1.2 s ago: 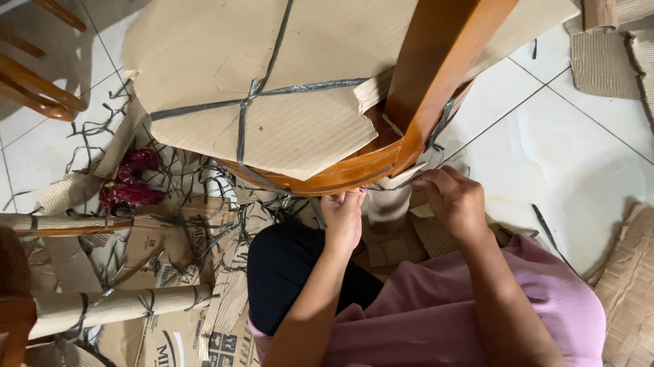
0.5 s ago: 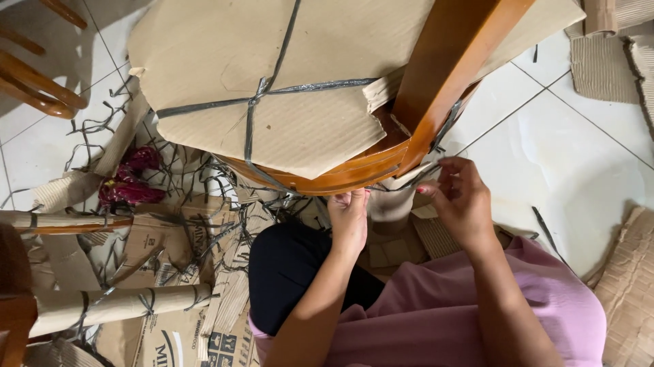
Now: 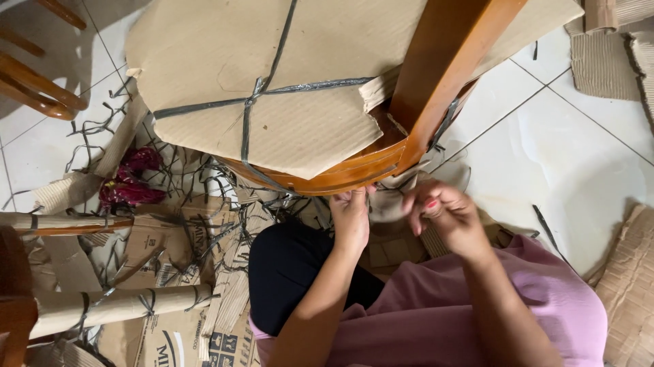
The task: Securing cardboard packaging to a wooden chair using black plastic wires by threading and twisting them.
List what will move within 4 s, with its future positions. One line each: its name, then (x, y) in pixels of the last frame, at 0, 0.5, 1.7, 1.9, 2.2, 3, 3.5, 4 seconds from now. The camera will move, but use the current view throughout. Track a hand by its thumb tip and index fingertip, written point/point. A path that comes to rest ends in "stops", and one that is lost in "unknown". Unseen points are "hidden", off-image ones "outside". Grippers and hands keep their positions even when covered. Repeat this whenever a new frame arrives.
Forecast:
black plastic wire: (380, 185) (385, 186) (402, 189) (393, 183) (397, 186) (392, 190) (391, 193) (390, 197)
left hand: (361, 176)/(359, 193) (364, 167)/(363, 168) (394, 185)/(401, 192) (388, 191)/(398, 201) (396, 192)/(397, 199) (386, 192)/(384, 191) (391, 198)/(371, 194) (392, 199)/(390, 197)
right hand: (432, 197)/(426, 211) (393, 195)/(405, 200) (405, 219)/(408, 226) (386, 221)/(387, 221) (396, 208)/(401, 194) (405, 198)/(394, 201) (402, 193)/(396, 196) (394, 205)/(393, 204)

